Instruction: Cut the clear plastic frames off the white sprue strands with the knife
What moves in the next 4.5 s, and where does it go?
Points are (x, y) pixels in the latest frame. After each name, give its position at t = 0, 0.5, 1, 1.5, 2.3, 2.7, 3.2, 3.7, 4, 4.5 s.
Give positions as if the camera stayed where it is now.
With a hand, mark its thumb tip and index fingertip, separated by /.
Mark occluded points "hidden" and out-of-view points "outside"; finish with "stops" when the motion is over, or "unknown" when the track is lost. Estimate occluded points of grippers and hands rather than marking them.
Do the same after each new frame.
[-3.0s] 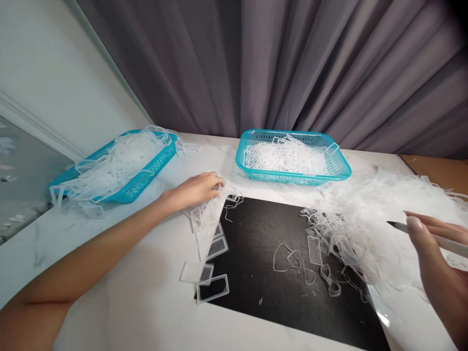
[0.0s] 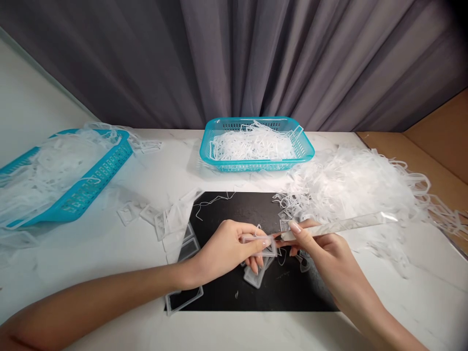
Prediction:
white-handled craft knife: (331, 228) (329, 228) (340, 245) (354, 247) (337, 225) (337, 225) (320, 229) (321, 229) (331, 229) (339, 232)
clear rectangular plastic frame: (260, 246) (260, 247) (260, 248) (266, 242) (273, 240) (280, 239) (279, 234) (280, 238) (283, 236) (285, 235)
left hand: (274, 241)/(273, 251) (275, 243)/(274, 251) (272, 244)/(273, 254) (274, 244)/(281, 263) (277, 237)/(288, 236) (279, 252)/(284, 229) (278, 249)/(282, 227) (276, 251)/(282, 228) (278, 244)/(275, 230) (277, 238)/(283, 243)
right hand: (290, 224)/(277, 239) (288, 225)/(279, 249) (282, 234)/(279, 253) (289, 232)/(285, 246) (303, 222)/(290, 229) (297, 225)/(282, 234) (291, 225)/(278, 237) (289, 227)/(283, 241) (290, 230)/(288, 247) (293, 228)/(279, 232)

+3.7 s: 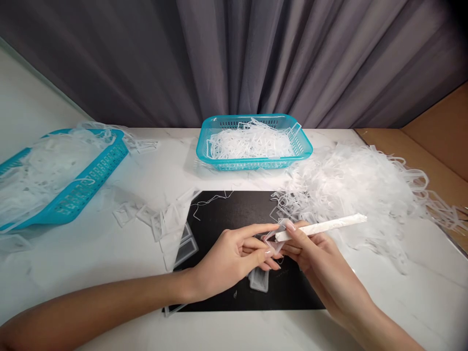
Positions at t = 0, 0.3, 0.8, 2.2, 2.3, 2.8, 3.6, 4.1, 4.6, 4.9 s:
white-handled craft knife: (319, 228) (330, 228) (338, 230) (342, 234) (349, 241) (345, 264) (329, 250) (326, 224) (333, 231) (334, 241)
left hand: (275, 250)/(280, 227) (276, 244)/(273, 229) (275, 238)/(281, 242) (273, 236)/(281, 239) (273, 238)/(280, 241) (274, 240)/(277, 246) (273, 239)/(273, 245) (276, 236)/(275, 241) stops
right hand: (287, 226)/(281, 241) (289, 229)/(287, 247) (291, 227)/(277, 231) (286, 230)/(279, 245) (284, 234)/(279, 248) (279, 242)/(275, 251) (277, 236)/(276, 251) (285, 225)/(286, 251) (282, 227)/(281, 250) (278, 233)/(275, 246)

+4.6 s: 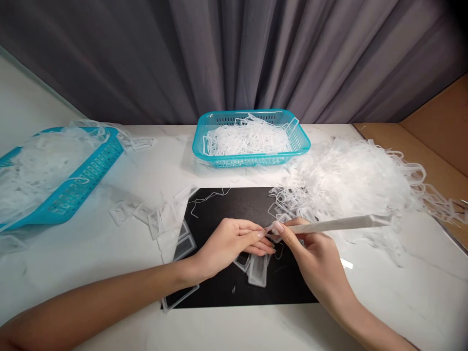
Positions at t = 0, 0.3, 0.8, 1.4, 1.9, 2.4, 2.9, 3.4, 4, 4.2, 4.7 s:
white-handled craft knife: (329, 226) (331, 236) (328, 241) (325, 231) (323, 261) (325, 222) (380, 214) (381, 223) (390, 208) (339, 216) (335, 220)
clear rectangular plastic frame: (273, 233) (271, 233) (267, 234) (270, 232) (266, 226) (266, 231) (268, 237) (270, 241) (256, 242) (258, 249) (257, 257)
left hand: (271, 232)/(275, 236) (273, 234)/(275, 239) (272, 236)/(274, 239) (272, 237)/(273, 243) (269, 235)/(272, 239) (264, 228)/(265, 235) (268, 229)/(261, 235) (279, 246)/(267, 257) (261, 224)/(261, 242) (265, 230)/(265, 251) (271, 244)/(272, 260)
right hand: (279, 223)/(278, 246) (275, 229)/(272, 242) (272, 232)/(269, 240) (275, 227)/(275, 237) (276, 234)/(273, 241) (281, 220)/(282, 243) (309, 206)/(303, 214) (306, 214)/(298, 218) (312, 212)/(306, 222) (296, 224)/(283, 236) (291, 224)/(289, 249)

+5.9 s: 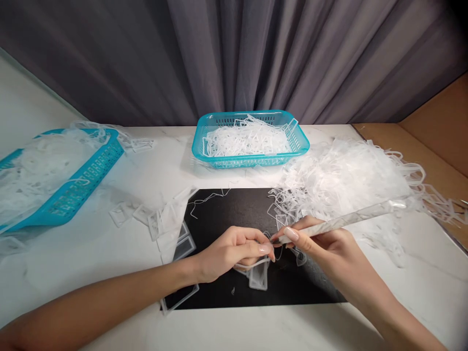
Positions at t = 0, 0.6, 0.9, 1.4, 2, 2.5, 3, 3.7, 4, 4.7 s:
white-handled craft knife: (338, 222) (358, 282) (347, 255) (355, 238) (364, 245) (398, 205) (399, 201) (405, 214) (406, 217) (381, 212)
clear rectangular plastic frame: (257, 257) (256, 254) (257, 252) (269, 234) (268, 229) (261, 206) (243, 200) (223, 138) hidden hidden
small bunch of clear plastic frames: (257, 274) (257, 274) (257, 274) (257, 274) (257, 274) (257, 274) (257, 274) (257, 274) (257, 274) (268, 261)
left hand: (270, 248)/(272, 260) (268, 242)/(271, 252) (268, 245)/(272, 257) (265, 246)/(259, 239) (262, 240)/(265, 245) (244, 205)/(248, 208) (232, 190)/(232, 198) (226, 138)/(223, 140) (232, 133)/(225, 130) (266, 271)/(272, 279)
right hand: (285, 229)/(285, 247) (281, 248)/(271, 250) (280, 240)/(273, 251) (291, 230)/(278, 234) (293, 226)/(287, 233) (333, 195)/(330, 207) (338, 193)/(335, 208) (345, 199)/(338, 204) (344, 202)/(338, 205) (315, 210)/(306, 217)

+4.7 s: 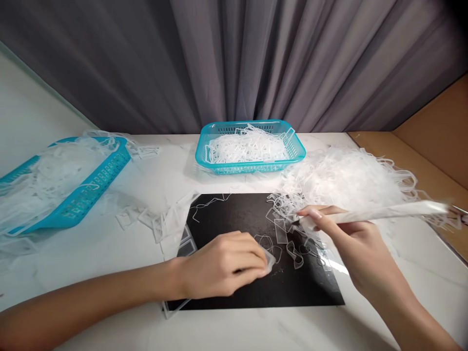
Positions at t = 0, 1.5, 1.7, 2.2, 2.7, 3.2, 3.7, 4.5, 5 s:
white-handled craft knife: (367, 214) (312, 228) (305, 230) (310, 229) (320, 231) (333, 256) (333, 252) (321, 274) (315, 229)
small bunch of clear plastic frames: (266, 261) (262, 234) (267, 246) (276, 251) (276, 243) (267, 236) (267, 238) (264, 238) (273, 243)
left hand: (264, 270)/(270, 279) (261, 220)/(263, 231) (266, 229)/(268, 239) (269, 241)/(279, 243) (266, 242)/(276, 233) (266, 238)/(275, 240) (263, 246)/(262, 231) (259, 249)/(261, 244) (264, 242)/(253, 236)
right hand: (309, 213)/(302, 220) (286, 226)/(279, 240) (287, 225)/(279, 237) (278, 230)/(281, 251) (278, 230)/(273, 243) (274, 240)/(268, 250) (272, 238)/(267, 251) (267, 247)/(263, 257) (280, 224)/(275, 244)

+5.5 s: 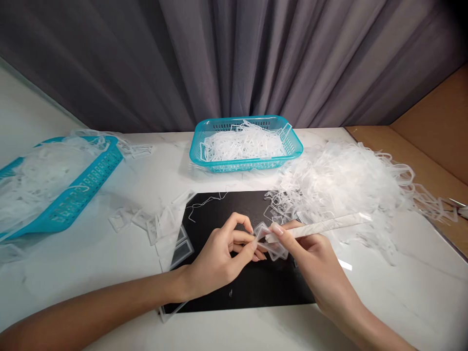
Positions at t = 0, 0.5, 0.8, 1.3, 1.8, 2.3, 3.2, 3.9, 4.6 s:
white-handled craft knife: (313, 229) (322, 236) (330, 260) (314, 251) (334, 284) (303, 301) (345, 223) (341, 218) (336, 212)
small bunch of clear plastic frames: (271, 242) (266, 242) (262, 240) (259, 241) (257, 244) (256, 239) (268, 243) (267, 228) (268, 249)
left hand: (262, 242)/(251, 236) (260, 242)/(250, 239) (262, 240)/(248, 238) (262, 246)/(253, 245) (261, 253)/(251, 252) (259, 241)/(241, 238) (256, 241)/(241, 242) (247, 242)/(239, 242) (269, 241)/(278, 243)
right hand: (277, 225)/(266, 242) (269, 233)/(267, 251) (268, 244)/(265, 256) (263, 241)/(262, 257) (268, 249)/(261, 256) (264, 250)/(258, 255) (292, 220)/(282, 226) unknown

